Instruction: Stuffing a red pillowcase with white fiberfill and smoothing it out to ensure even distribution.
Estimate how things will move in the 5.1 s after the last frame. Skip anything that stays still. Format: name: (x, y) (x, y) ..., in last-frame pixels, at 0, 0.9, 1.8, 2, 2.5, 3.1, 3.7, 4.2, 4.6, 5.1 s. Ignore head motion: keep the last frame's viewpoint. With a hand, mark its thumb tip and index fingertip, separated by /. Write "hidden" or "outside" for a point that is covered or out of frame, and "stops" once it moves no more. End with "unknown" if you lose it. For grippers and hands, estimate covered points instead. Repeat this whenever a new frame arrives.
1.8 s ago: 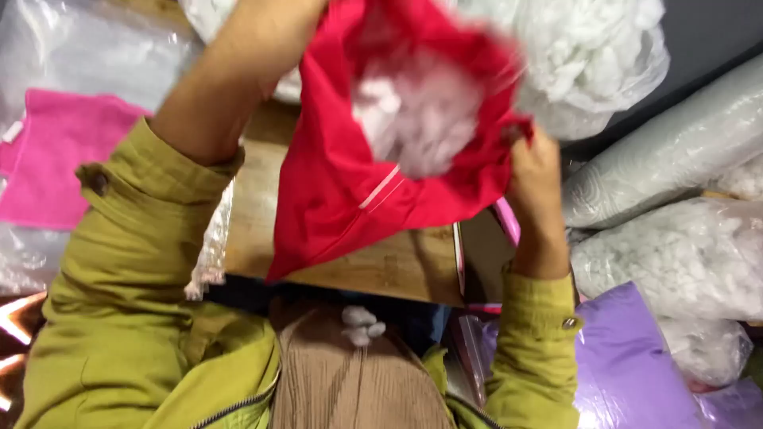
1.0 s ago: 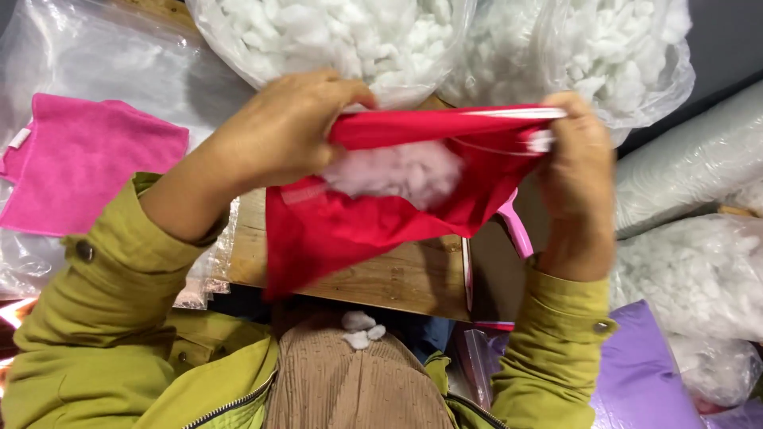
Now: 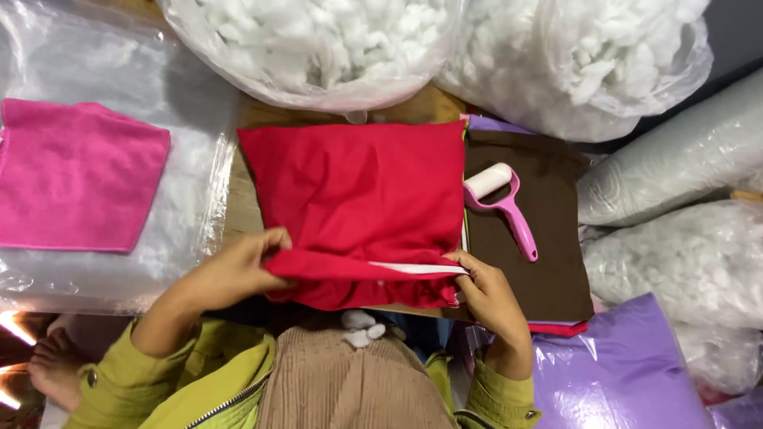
red pillowcase: (360, 212) (366, 200) (367, 205) (359, 201) (363, 201) (359, 203) (359, 206) (352, 205) (425, 205) (436, 146)
left hand: (289, 288)/(289, 265) (382, 177)/(359, 146) (377, 173)/(364, 142) (359, 202)/(353, 168) (376, 172)/(367, 134) (364, 172)/(345, 136) (360, 220)/(351, 190) (271, 248)/(271, 227) (245, 100)/(243, 108) (266, 87)/(248, 101)
right hand: (460, 281)/(441, 264) (403, 157)/(402, 136) (405, 156)/(417, 130) (380, 199)/(385, 166) (391, 160)/(393, 131) (395, 151)/(402, 128) (404, 218)/(405, 187) (457, 264)/(454, 263) (660, 219)/(645, 203) (642, 170)/(624, 189)

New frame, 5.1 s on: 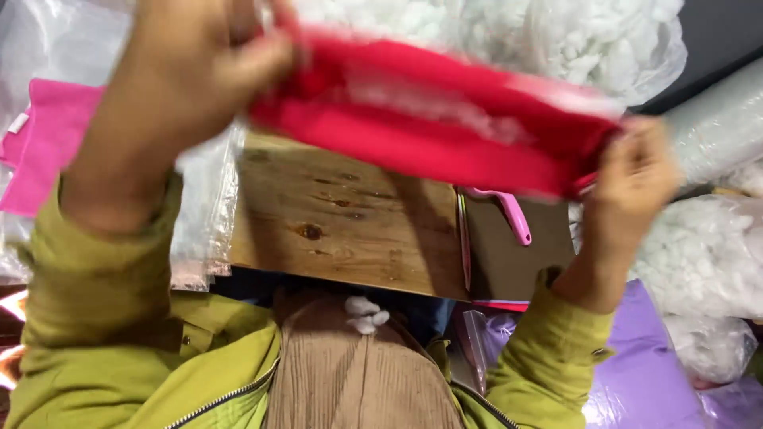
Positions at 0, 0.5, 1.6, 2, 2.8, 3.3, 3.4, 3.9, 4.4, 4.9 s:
red pillowcase: (435, 113) (350, 196) (351, 185) (350, 184) (351, 190) (351, 192) (351, 189) (345, 191) (371, 162) (450, 218)
left hand: (289, 56)/(274, 66) (313, 243)/(306, 217) (362, 178)/(353, 144) (367, 196)/(364, 160) (360, 157)/(352, 129) (346, 196)/(339, 173) (344, 211)/(334, 189) (336, 257)/(328, 251) (258, 180)/(251, 168) (366, 252)/(375, 237)
right hand: (615, 137)/(601, 155) (443, 243)/(448, 212) (379, 171)/(379, 139) (386, 193)/(389, 155) (380, 142)/(381, 117) (402, 197)/(399, 172) (418, 206)/(415, 181) (359, 271)/(353, 249) (472, 106)/(457, 101) (546, 107)/(551, 105)

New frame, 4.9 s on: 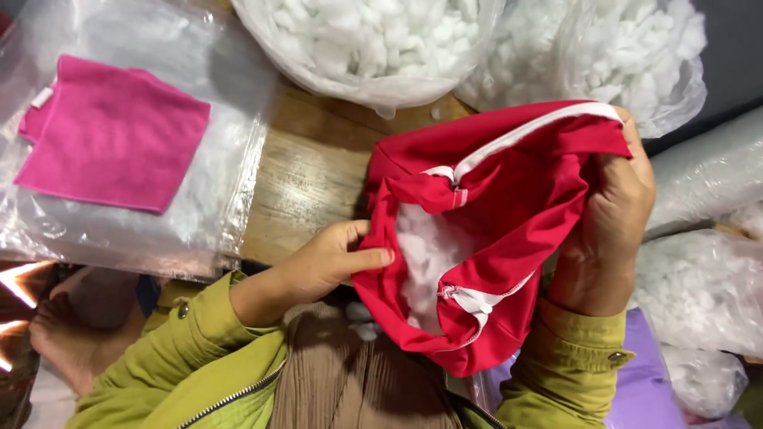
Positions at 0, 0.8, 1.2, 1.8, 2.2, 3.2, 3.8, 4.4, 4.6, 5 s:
red pillowcase: (483, 226) (487, 148) (489, 165) (434, 178) (423, 184) (390, 186) (418, 179) (376, 192) stops
left hand: (389, 252)/(397, 237) (437, 48)/(450, 23) (415, 121)/(419, 119) (378, 159)/(364, 146) (451, 138)/(444, 58) (305, 200)/(324, 191) (341, 96)/(354, 98) (305, 232)/(299, 212) (325, 219)/(334, 210) (322, 174)/(327, 170)
right hand: (591, 127)/(597, 125) (593, 125)/(593, 141) (615, 130)/(609, 120) (508, 143)/(512, 157) (490, 144)/(491, 155) (497, 230)/(492, 214) (559, 150)/(538, 152) (464, 236)/(459, 248) (469, 227)/(458, 234) (441, 260)/(435, 233)

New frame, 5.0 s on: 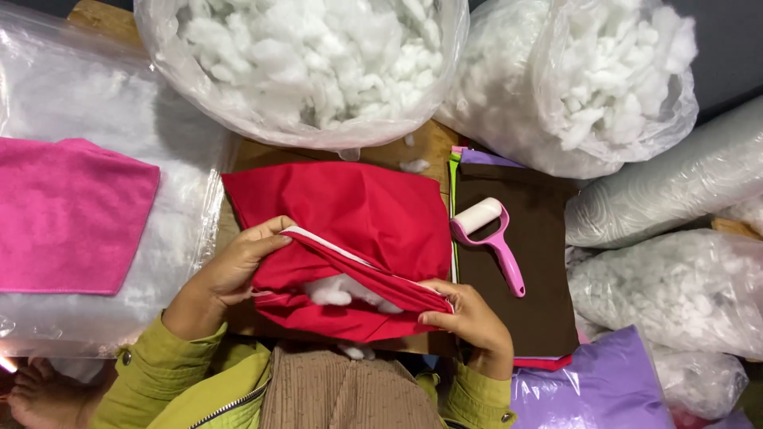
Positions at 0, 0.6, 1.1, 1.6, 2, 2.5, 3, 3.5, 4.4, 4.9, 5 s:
red pillowcase: (346, 248) (375, 264) (424, 255) (349, 230) (401, 293) (420, 284) (410, 245) (348, 233) (344, 209) (340, 223) (340, 217)
left hand: (289, 239)/(294, 233) (234, 260)/(261, 245) (295, 207)/(290, 243) (279, 274)/(305, 251) (288, 214)/(300, 225) (323, 227)/(330, 228) (325, 144)/(332, 161) (274, 261)/(278, 262) (311, 149)/(311, 152) (367, 211)/(356, 180) (378, 226)/(364, 185)
right hand: (420, 321)/(413, 289) (540, 274)/(540, 243) (598, 261)/(596, 240) (456, 273)/(447, 268) (506, 300)/(526, 265) (534, 279)/(514, 276) (550, 192)/(538, 209) (442, 278)/(433, 286) (420, 172)/(419, 177) (432, 185)/(438, 172) (426, 188)/(425, 172)

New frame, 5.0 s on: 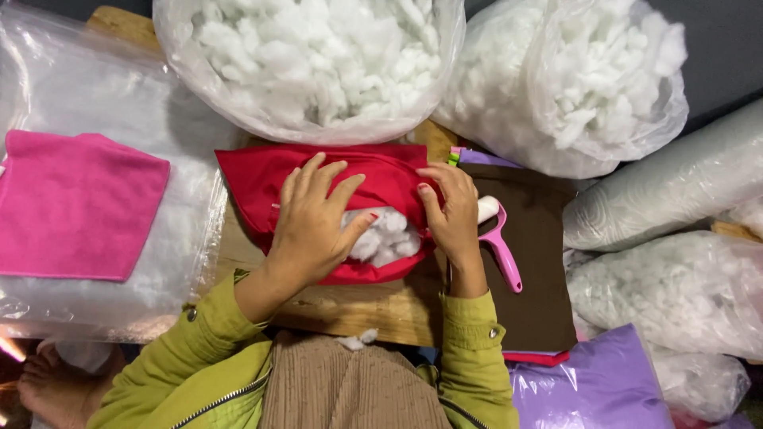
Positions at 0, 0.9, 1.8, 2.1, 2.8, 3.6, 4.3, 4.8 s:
handful of white fiberfill: hidden hidden hidden hidden (358, 33) (351, 236) (362, 246) (353, 236)
left hand: (373, 217)/(361, 180) (343, 202)/(339, 166) (349, 206)/(343, 175) (314, 102)/(310, 33) (297, 10)/outside (311, 241)/(329, 231) (335, 242)/(355, 214) (331, 231)/(353, 209)
right hand: (421, 185)/(420, 169) (378, 217)/(375, 184) (357, 223)/(357, 194) (359, 117)/(363, 67) (418, 42)/(394, 16) (388, 248)/(377, 233) (376, 234)/(375, 222) (360, 257)/(361, 224)

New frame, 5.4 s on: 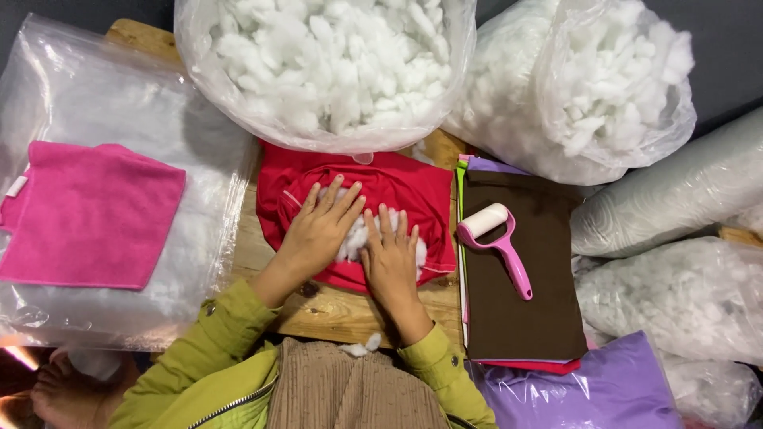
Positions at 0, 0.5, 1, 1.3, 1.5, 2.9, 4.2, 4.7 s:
red pillowcase: (355, 218) (357, 218) (355, 222) (357, 221) (362, 218) (431, 277) (343, 245) (343, 238)
handful of white fiberfill: (360, 238) (362, 242) (368, 261) (367, 248) (373, 244) hidden hidden hidden
left hand: (349, 221)/(367, 198) (366, 223)/(384, 188) (364, 273)/(377, 224) (344, 257)/(373, 216) (349, 238)/(375, 215) (271, 214)/(270, 218) (377, 270)/(376, 233) (365, 212)/(352, 175)
right hand: (363, 248)/(366, 211) (370, 227)/(379, 194) (379, 257)/(381, 220) (370, 267)/(373, 223) (380, 257)/(375, 223) (602, 283)/(596, 268) (387, 261)/(386, 229) (375, 206)/(384, 177)

